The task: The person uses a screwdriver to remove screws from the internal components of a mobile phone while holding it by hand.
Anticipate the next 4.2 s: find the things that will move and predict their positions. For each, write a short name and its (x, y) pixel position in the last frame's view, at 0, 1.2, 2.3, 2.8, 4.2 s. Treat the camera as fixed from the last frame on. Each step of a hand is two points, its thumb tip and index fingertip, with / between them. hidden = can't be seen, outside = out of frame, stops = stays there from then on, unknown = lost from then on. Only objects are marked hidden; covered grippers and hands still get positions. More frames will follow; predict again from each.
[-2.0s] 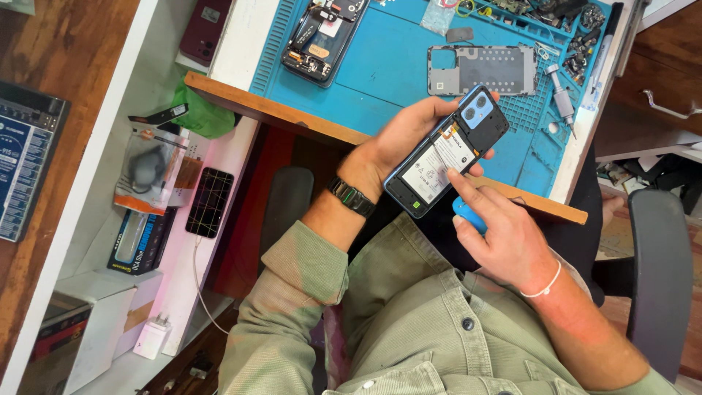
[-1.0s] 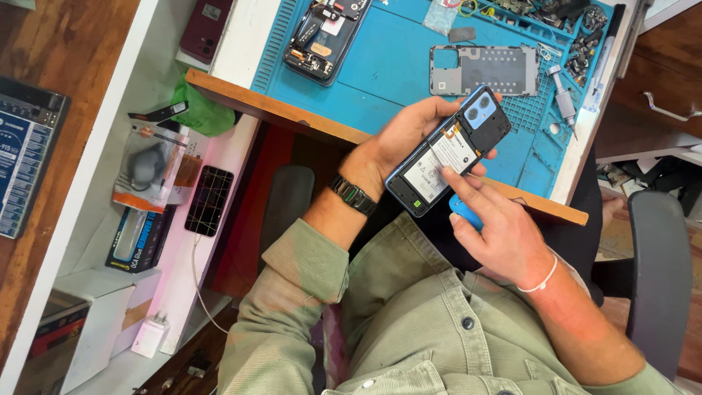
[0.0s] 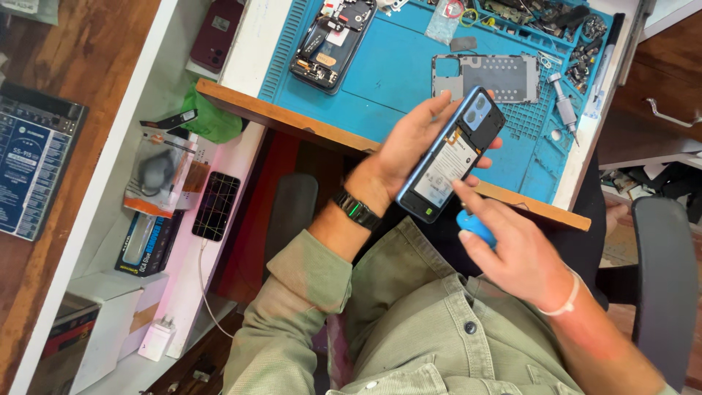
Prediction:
blue smartphone with exposed white battery: (451, 155) (450, 177) (538, 202) (454, 206) (440, 169)
blue electric screwdriver: (475, 227) (497, 249) (544, 243) (589, 235) (466, 229)
left hand: (444, 94)/(493, 98) (449, 111)/(452, 116) (536, 264)/(522, 266) (474, 148)/(462, 175) (413, 81)/(428, 117)
right hand: (464, 238)/(456, 183) (495, 255)/(494, 189) (532, 253)/(554, 211) (590, 234)/(607, 171) (457, 237)/(442, 184)

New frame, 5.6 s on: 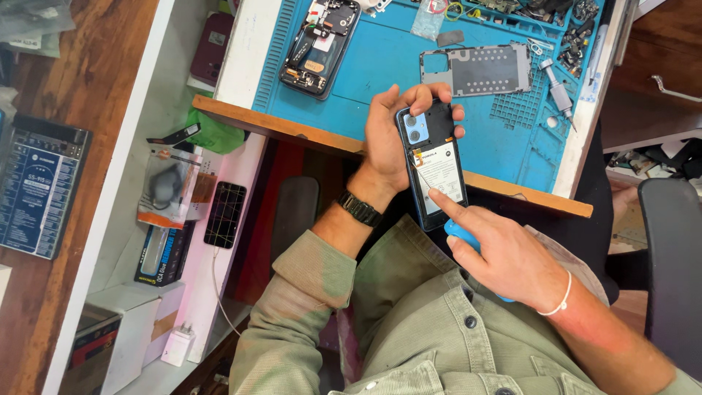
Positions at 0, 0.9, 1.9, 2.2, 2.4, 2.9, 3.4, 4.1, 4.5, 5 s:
blue smartphone with exposed white battery: (432, 165) (430, 149) (422, 138) (421, 137) (423, 136) (425, 138) (428, 139) (428, 138) (430, 148) (426, 173)
blue electric screwdriver: (462, 235) (459, 237) (447, 233) (443, 232) (439, 232) (443, 229) (445, 227) (454, 221) (461, 217) (495, 183)
left hand: (395, 82)/(411, 116) (373, 86)/(397, 119) (360, 98)/(381, 119) (359, 98)/(380, 118) (363, 98)/(381, 117) (372, 93)/(387, 121) (370, 86)/(392, 121) (376, 84)/(395, 120) (381, 84)/(399, 118) (411, 81)/(428, 120)
right hand: (455, 244)/(435, 191) (450, 246)/(439, 191) (439, 243)/(427, 187) (435, 242)/(422, 185) (432, 239)/(421, 184) (433, 239)/(424, 184) (436, 235)/(427, 181) (443, 228)/(428, 179) (450, 224)/(434, 173) (490, 204)/(454, 167)

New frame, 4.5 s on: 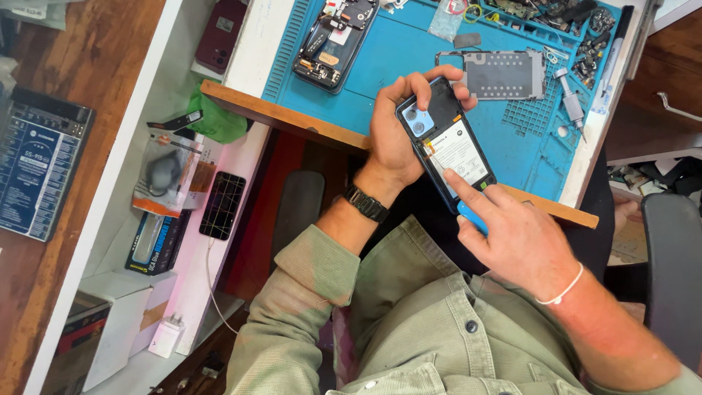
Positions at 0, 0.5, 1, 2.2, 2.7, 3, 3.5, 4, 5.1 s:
blue smartphone with exposed white battery: (446, 145) (439, 170) (436, 178) (434, 179) stops
blue electric screwdriver: (473, 217) (509, 184) (511, 185) (520, 194) (516, 197) (512, 198) (511, 203) (516, 206) (528, 202)
left hand: (401, 76)/(417, 113) (430, 76)/(446, 117) (438, 73)/(467, 125) (432, 72)/(465, 128) stops
right hand: (461, 223)/(448, 171) (501, 205)/(469, 166) (501, 207)/(462, 166) (509, 215)/(474, 170) (504, 216)/(468, 171) (503, 216)/(465, 171) (500, 220)/(467, 172) (502, 223)/(469, 174) (517, 221)/(482, 173)

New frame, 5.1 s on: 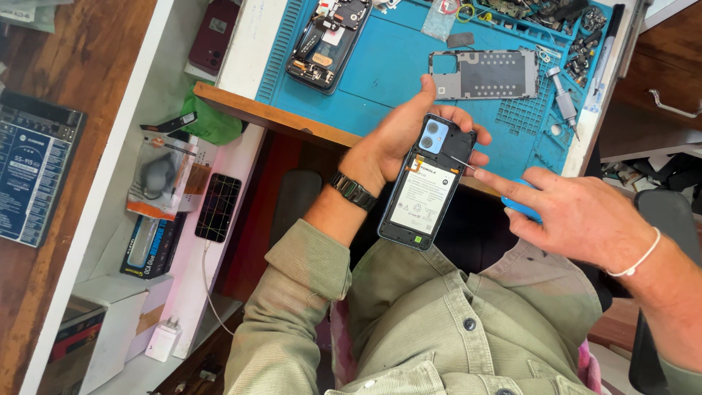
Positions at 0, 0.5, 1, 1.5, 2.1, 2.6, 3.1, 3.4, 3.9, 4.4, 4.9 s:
blue smartphone with exposed white battery: (427, 182) (425, 184) (425, 187) (444, 167) (449, 158) (448, 157) (444, 164) (444, 167) stops
blue electric screwdriver: (522, 201) (526, 198) (536, 187) (480, 228) (470, 226) (469, 224) (475, 221) stops
left hand: (424, 74)/(463, 130) (429, 76)/(468, 135) (437, 78)/(477, 141) (410, 77)/(452, 112) (392, 78)/(445, 103) (389, 80)/(443, 103) (396, 78)/(451, 108) (402, 77)/(456, 111) stops
right hand: (511, 220)/(476, 173) (515, 216)/(470, 172) (532, 210)/(482, 166) (468, 235)/(459, 176) (458, 232)/(456, 171) (457, 230)/(455, 167) (462, 229)/(457, 167) (464, 225)/(460, 163) (466, 231)/(460, 170) (464, 226)/(462, 162) (463, 230)/(460, 168)

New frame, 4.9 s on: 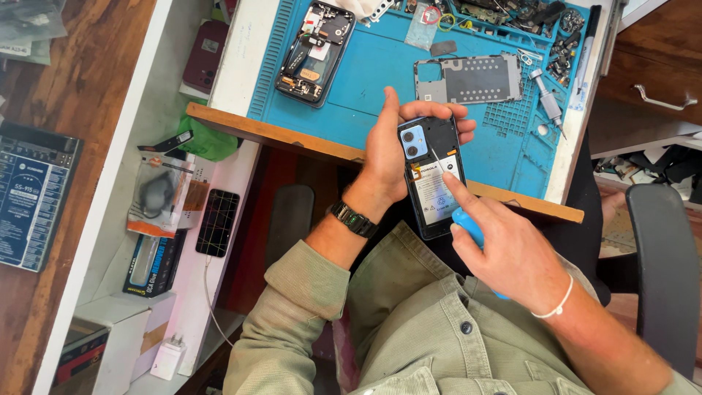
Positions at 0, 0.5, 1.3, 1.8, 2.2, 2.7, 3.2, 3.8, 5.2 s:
right hand: (455, 234)/(447, 173) (451, 230)/(444, 169) (450, 230)/(443, 168) (446, 226)/(442, 164) (447, 225)/(442, 165) (448, 229)/(440, 169) (448, 231)/(442, 169) (445, 226)/(441, 164) (445, 223)/(441, 162)

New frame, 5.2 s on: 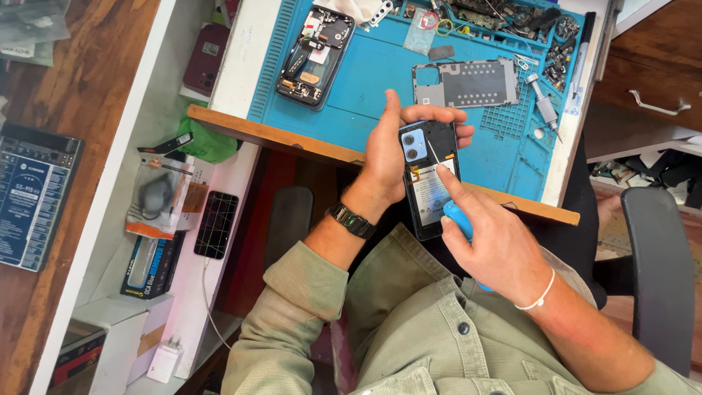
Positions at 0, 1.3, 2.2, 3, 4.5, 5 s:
blue electric screwdriver: (457, 218) (459, 223) (456, 217) (456, 221) (462, 229) (473, 233)
right hand: (445, 225)/(442, 165) (447, 231)/(443, 169) (444, 222)/(441, 162) (443, 227)/(439, 167) (448, 237)/(445, 176) (461, 241)/(448, 182)

